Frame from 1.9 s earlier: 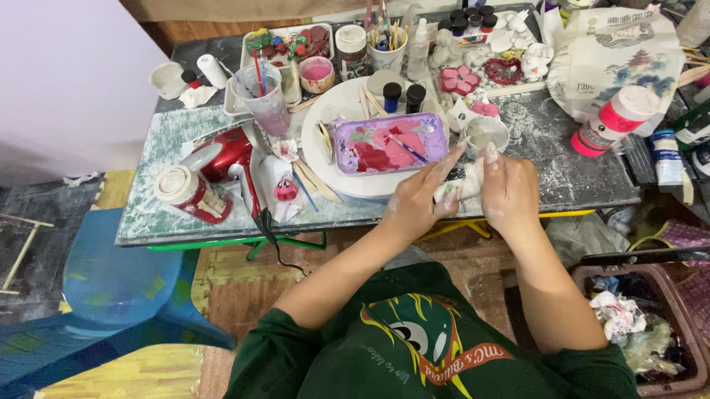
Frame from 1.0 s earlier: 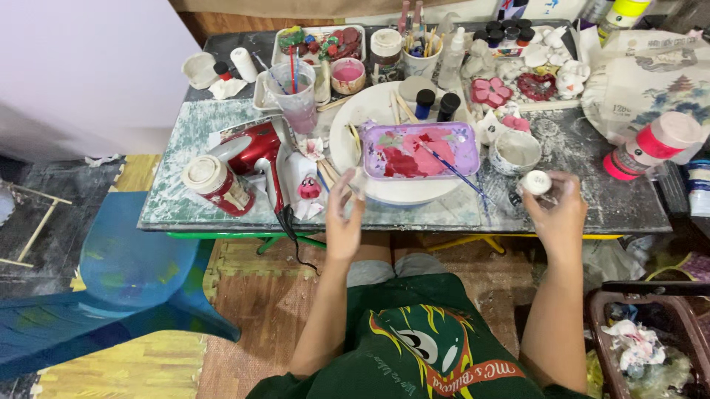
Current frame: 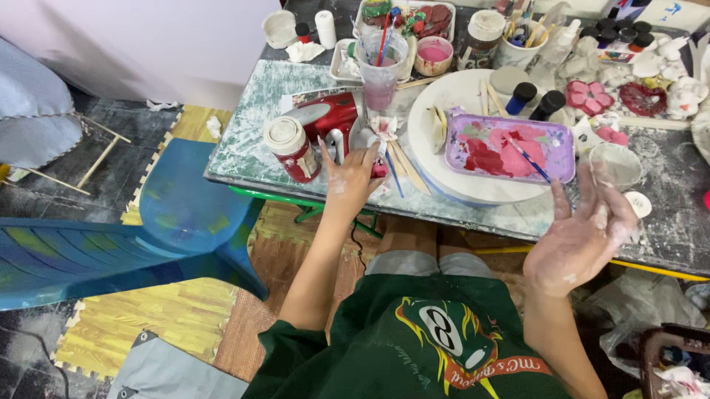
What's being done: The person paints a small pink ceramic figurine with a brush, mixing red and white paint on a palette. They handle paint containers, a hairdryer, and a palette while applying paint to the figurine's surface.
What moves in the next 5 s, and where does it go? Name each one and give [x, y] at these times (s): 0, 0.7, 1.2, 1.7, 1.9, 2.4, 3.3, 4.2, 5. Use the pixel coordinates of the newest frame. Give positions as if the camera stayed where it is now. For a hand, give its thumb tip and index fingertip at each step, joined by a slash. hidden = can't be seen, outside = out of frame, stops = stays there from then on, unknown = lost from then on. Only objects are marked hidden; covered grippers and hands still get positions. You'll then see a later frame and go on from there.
small pink ceramic figurine: [377, 168] [442, 165] [502, 193] [500, 181] [489, 171] [482, 169] [479, 169] stops
blue-handled paintbrush: [532, 163] [532, 163] [532, 163] [532, 163] [532, 163] [561, 176] [623, 194] [596, 202] [583, 197]
left hand: [382, 181]/[375, 142] [447, 182]/[432, 138] [498, 212]/[503, 166] [497, 200]/[502, 159] [492, 189]/[490, 150] [483, 188]/[481, 149] [483, 187]/[479, 151] [482, 187]/[478, 149] [478, 184]/[472, 146]
right hand: [602, 222]/[604, 197] [498, 199]/[489, 173] [519, 198]/[490, 179] [519, 221]/[518, 198] [541, 226]/[564, 216] [555, 192]/[561, 183] [622, 192]/[620, 198] [585, 216]/[591, 209] [591, 206]/[590, 202]

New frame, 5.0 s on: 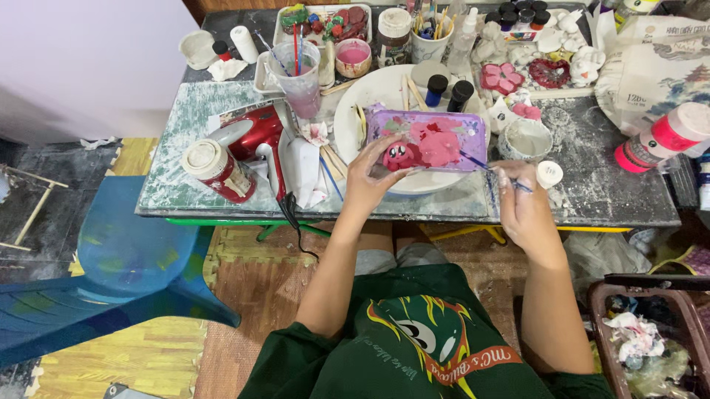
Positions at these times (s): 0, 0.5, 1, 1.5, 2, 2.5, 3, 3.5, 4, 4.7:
small pink ceramic figurine: [401, 155] [400, 155] [399, 157] [398, 156] [398, 156] [398, 159] [399, 158] [398, 159] [398, 158] [419, 193]
blue-handled paintbrush: [490, 170] [511, 153] [510, 153] [526, 149] [509, 176] [504, 170] [512, 176] [514, 169] [527, 172] [544, 216]
left hand: [410, 173]/[397, 137] [410, 172]/[397, 137] [411, 173]/[397, 137] [411, 173]/[398, 137] [410, 172]/[397, 137] [410, 174]/[398, 140] [410, 175]/[397, 140] [412, 174]/[398, 138] [409, 175]/[398, 140] [425, 212]/[423, 170]
right hand: [511, 176]/[509, 172] [534, 148]/[533, 155] [537, 145]/[534, 155] [551, 138]/[547, 151] [518, 177]/[519, 177] [520, 161]/[518, 165] [513, 166]/[512, 166] [516, 163]/[513, 171] [550, 159]/[535, 167] [572, 219]/[573, 220]

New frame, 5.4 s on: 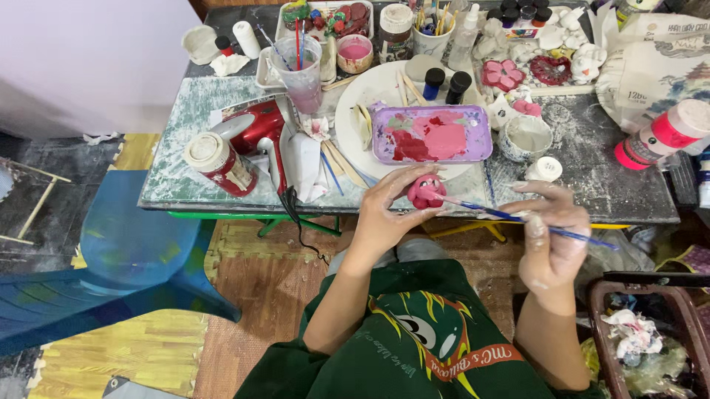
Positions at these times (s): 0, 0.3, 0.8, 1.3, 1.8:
blue-handled paintbrush: [521, 221] [528, 222] [527, 222] [533, 224] [548, 211]
right hand: [533, 213]/[545, 218] [539, 221]/[553, 217] [530, 217]/[547, 215] [540, 220]/[553, 218] [567, 201]/[568, 213]

